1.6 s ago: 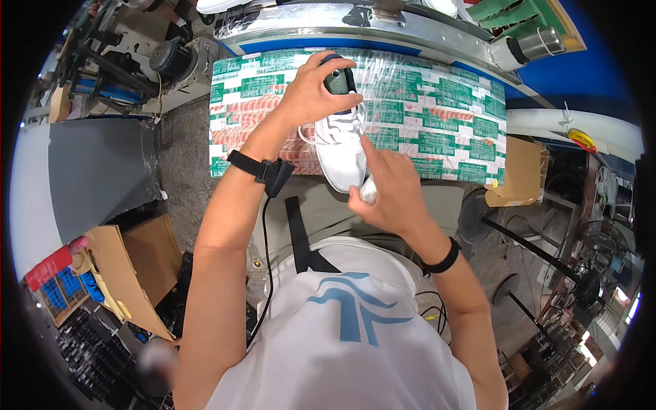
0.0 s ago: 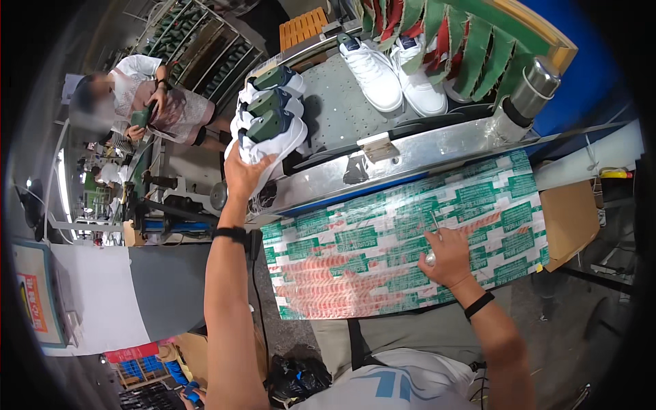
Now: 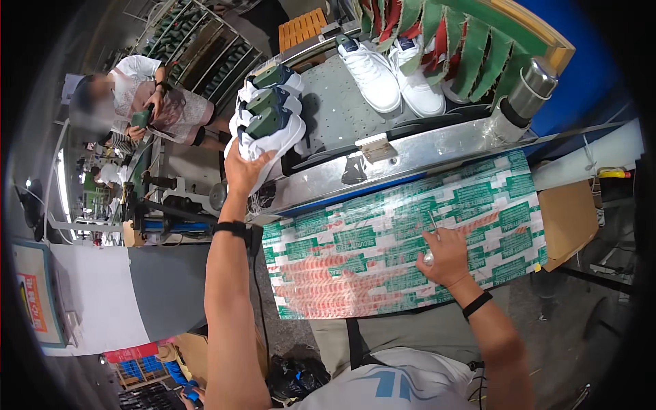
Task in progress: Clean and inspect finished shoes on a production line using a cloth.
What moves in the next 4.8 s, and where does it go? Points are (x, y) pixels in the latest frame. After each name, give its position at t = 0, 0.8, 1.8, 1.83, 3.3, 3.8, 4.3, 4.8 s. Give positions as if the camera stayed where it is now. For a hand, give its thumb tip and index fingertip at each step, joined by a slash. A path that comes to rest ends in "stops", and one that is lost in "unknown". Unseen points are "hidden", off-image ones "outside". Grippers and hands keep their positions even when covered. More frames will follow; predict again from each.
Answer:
white sneaker with green last: (268, 141) (260, 158) stops
white sneaker with green last: (370, 74) (363, 82) (372, 277) (374, 275) (370, 290) stops
metal pick with cloth-wrapped handle: (428, 256) (421, 264) (436, 242) (443, 243) (398, 311) (401, 315) (403, 345) (379, 324)
left hand: (274, 155)/(250, 139) (362, 62)/(352, 68) (367, 277)/(356, 264) (359, 273)/(351, 261) (375, 269)/(360, 225) stops
right hand: (425, 254)/(426, 234) (419, 259)/(421, 239) (425, 242)/(431, 216) (427, 246)/(435, 217) (392, 315)/(386, 278) (388, 321)/(387, 284) (396, 347)/(389, 311) (367, 332)/(360, 297)

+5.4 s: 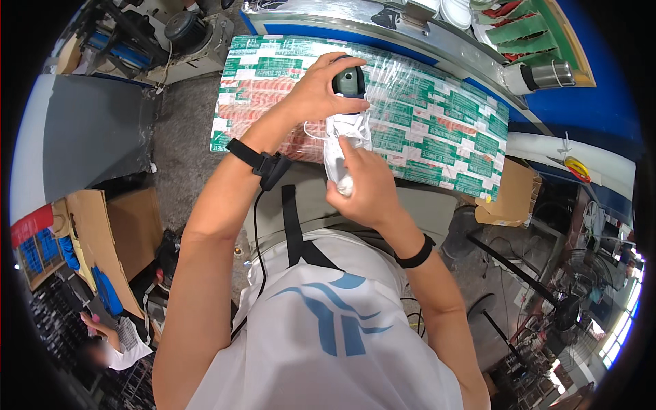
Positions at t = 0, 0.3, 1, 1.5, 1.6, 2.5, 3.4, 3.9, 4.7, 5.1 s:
white sneaker with green last: (347, 130) (349, 130) (344, 132) (347, 134) (347, 134) (313, 124) outside outside stops
white sneaker with green last: (445, 3) (445, 3) (445, 3) (445, 3) (445, 3) (445, 3) (445, 3) (445, 3) outside (326, 99)
metal pick with cloth-wrapped handle: (344, 184) (369, 185) (378, 177) (368, 197) (368, 202) (415, 145) (412, 145) (410, 145) (409, 144) (412, 138)
left hand: (366, 110)/(364, 64) (362, 108)/(365, 66) (358, 112)/(364, 66) (360, 112)/(366, 68) (360, 114)/(365, 69) (309, 118)/(298, 110) outside outside outside (334, 105)/(310, 82)
right hand: (334, 186)/(344, 138) (348, 194)/(354, 149) (361, 179)/(373, 140) (358, 191)/(371, 145) (355, 202)/(368, 155) (409, 144)/(430, 116) (405, 142)/(429, 113) (403, 144)/(426, 117) (401, 145)/(425, 118) (404, 135)/(430, 106)

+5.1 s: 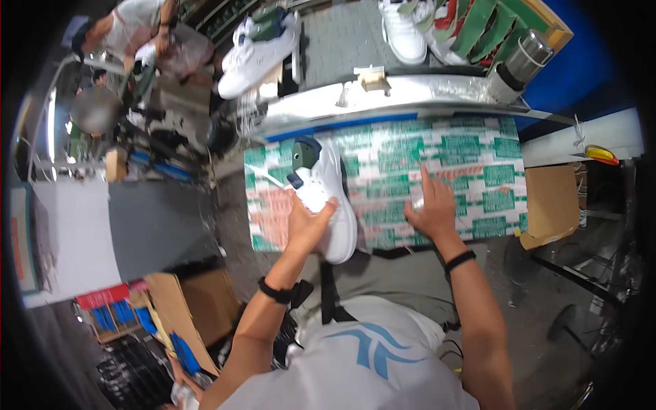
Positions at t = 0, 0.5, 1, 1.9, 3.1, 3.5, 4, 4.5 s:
white sneaker with green last: (324, 199) (334, 215) (345, 205) stops
metal pick with cloth-wrapped handle: (417, 203) (418, 221) (354, 240) (372, 225) (376, 233) (373, 272) (353, 248) (359, 254)
left hand: (332, 202)/(311, 184) (380, 255)/(386, 260) (343, 185)/(329, 143) (353, 184)/(326, 137) stops
right hand: (411, 201)/(424, 165) (403, 226)/(418, 193) (349, 238)/(339, 202) (359, 230)/(362, 189) (363, 238)/(364, 195) (366, 272)/(360, 229) (343, 255)/(339, 212) (355, 254)/(342, 214)

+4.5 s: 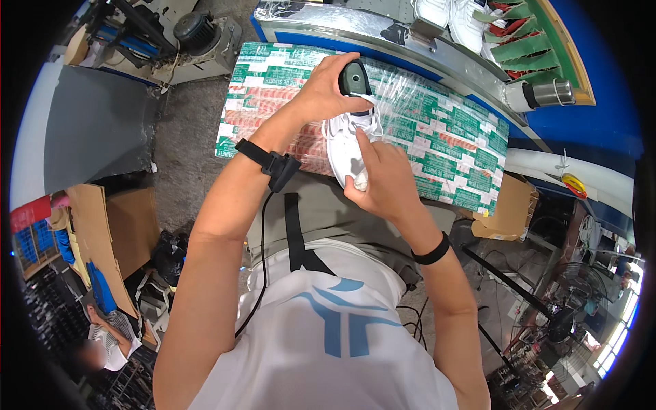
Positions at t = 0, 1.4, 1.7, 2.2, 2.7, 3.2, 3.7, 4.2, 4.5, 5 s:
white sneaker with green last: (351, 128) (349, 129) (347, 131) (344, 133) (297, 122) (309, 16) (293, 26) (298, 23) (295, 27) (254, 92)
metal pick with cloth-wrapped handle: (361, 180) (369, 182) (371, 201) (374, 196) (335, 182) (415, 148) stops
left hand: (368, 108)/(358, 55) (363, 107)/(356, 55) (361, 108)/(356, 57) (356, 109)/(358, 60) (304, 120)/(295, 110) outside outside outside (295, 17)/outside (253, 105)/(248, 61)
right hand: (351, 180)/(359, 131) (360, 179)/(372, 136) (359, 200)/(373, 152) (359, 198)/(375, 150) (324, 183)/(339, 143) (409, 143)/(421, 125) (409, 139)/(419, 126) stops

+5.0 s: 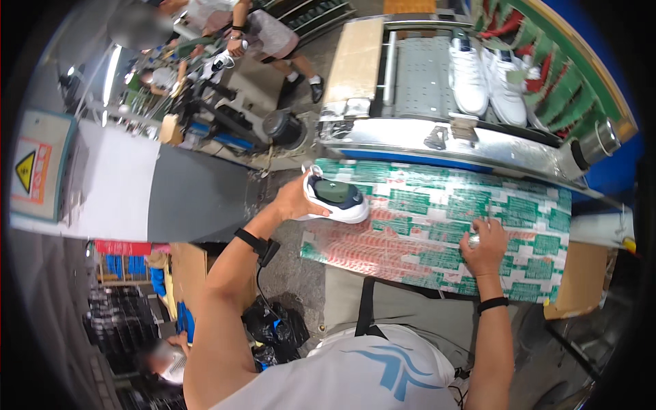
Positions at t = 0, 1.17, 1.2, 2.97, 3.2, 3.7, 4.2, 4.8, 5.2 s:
white sneaker with green last: (333, 199) (345, 76) stops
white sneaker with green last: (467, 77) (467, 77) (467, 77) (424, 238) (431, 232) (438, 236) (436, 234) (433, 238) (433, 240)
metal pick with cloth-wrapped handle: (474, 241) (466, 245) (467, 245) (419, 291) (410, 271) (339, 323) (433, 276) (440, 294) (442, 288)
left hand: (327, 218)/(321, 176) (430, 70)/(408, 44) (450, 79)/(420, 52) (388, 211)/(389, 213) (403, 201)/(398, 160) (437, 222)/(454, 187) (446, 224)/(453, 186) (442, 220)/(450, 190) (442, 221)/(450, 191)
right hand: (469, 233)/(476, 223) (463, 238)/(471, 226) (462, 239)/(470, 226) (418, 281)/(437, 245) (409, 266)/(425, 230) (333, 331)/(340, 314) (423, 276)/(440, 240) (427, 293)/(447, 257) (435, 285)/(453, 248)

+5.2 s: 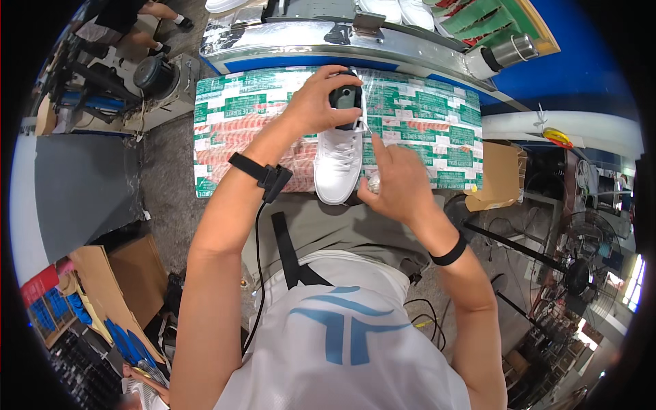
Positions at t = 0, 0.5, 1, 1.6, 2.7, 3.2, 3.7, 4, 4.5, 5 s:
white sneaker with green last: (339, 146) (331, 148) (333, 154) (332, 151) (331, 140) (332, 144) (330, 142) (325, 149) (321, 149) (320, 146)
metal pick with cloth-wrapped handle: (373, 181) (379, 207) (374, 175) (387, 195) (330, 197) (347, 202) (332, 191) (382, 210) (370, 237) (355, 197)
left hand: (354, 114)/(358, 84) (343, 117)/(340, 88) (344, 128)/(341, 99) (325, 126)/(321, 113) (339, 123)/(334, 82) (337, 122)/(333, 80) (338, 122)/(335, 81) (336, 121)/(332, 82) (332, 123)/(328, 81) (340, 122)/(332, 82)
right hand: (365, 181)/(375, 137) (370, 201)/(379, 151) (367, 177)/(370, 135) (377, 195)/(390, 156) (318, 198)/(327, 148) (333, 200)/(342, 149) (319, 200)/(322, 153) (361, 220)/(360, 171) (357, 237)/(366, 190) (345, 200)/(353, 158)

